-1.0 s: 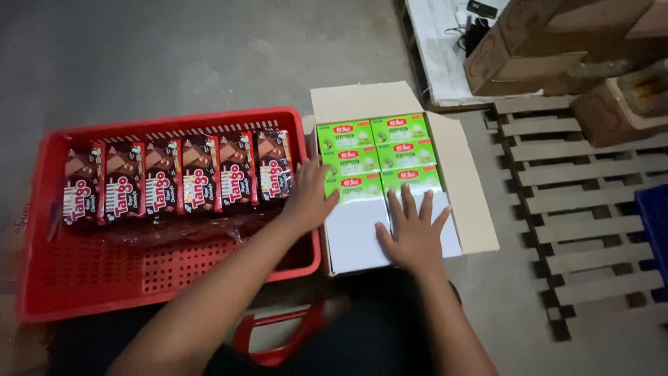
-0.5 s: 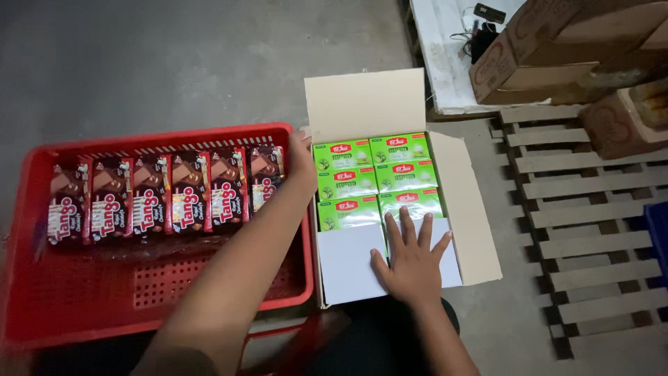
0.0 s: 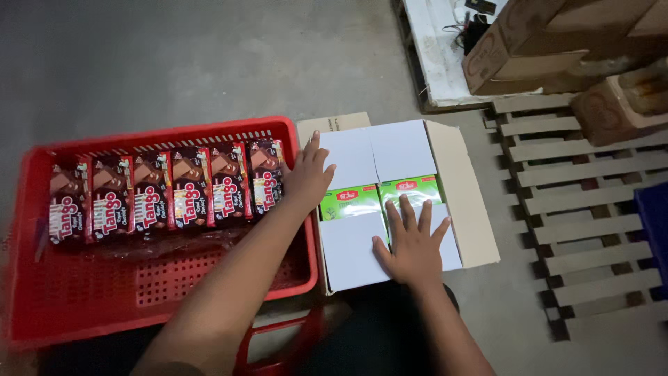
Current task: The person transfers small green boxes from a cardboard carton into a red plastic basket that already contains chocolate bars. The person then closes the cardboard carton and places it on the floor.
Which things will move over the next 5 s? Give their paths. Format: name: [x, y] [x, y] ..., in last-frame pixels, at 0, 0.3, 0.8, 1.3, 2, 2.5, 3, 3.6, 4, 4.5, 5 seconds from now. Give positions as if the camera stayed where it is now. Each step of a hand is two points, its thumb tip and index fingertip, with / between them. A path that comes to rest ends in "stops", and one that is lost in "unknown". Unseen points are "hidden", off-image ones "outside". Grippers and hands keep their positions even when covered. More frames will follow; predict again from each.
white cardboard carton: [384, 203] [385, 201] [382, 200] [379, 202] [386, 199] [404, 198] [406, 201] [400, 198] [382, 199] [384, 199] [388, 197]
left hand: [335, 171]/[329, 158] [359, 229]/[343, 199] [367, 255]/[345, 214] [360, 222]/[344, 191] [361, 241]/[330, 205] [339, 223]/[322, 227] [332, 225]/[316, 226] [394, 262]/[397, 232] [376, 261]/[379, 230] unknown
right hand: [375, 243]/[390, 207] [376, 244]/[392, 209] [480, 264]/[506, 277] [435, 280]/[457, 264] [424, 227]/[450, 207] [455, 223]/[478, 203] [467, 222]/[485, 203] [443, 225]/[461, 206] [401, 233]/[434, 208] [408, 227]/[439, 206] [412, 226]/[442, 205]

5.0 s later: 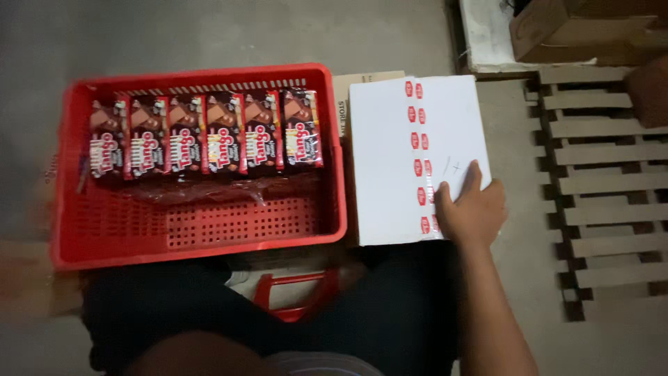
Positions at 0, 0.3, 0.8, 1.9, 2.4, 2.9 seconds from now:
white cardboard carton: [420, 159] [418, 158] [426, 158] [430, 167] [429, 170] [491, 153]
left hand: outside [459, 249]/[455, 258] [408, 128]/[404, 93] [401, 149]/[378, 107] [403, 121]/[404, 115] [440, 99]/[442, 62]
right hand: [443, 189]/[477, 169] [446, 190]/[476, 171] [446, 197]/[471, 167] [475, 212]/[491, 211] [473, 231]/[475, 220] [561, 256]/[564, 230]

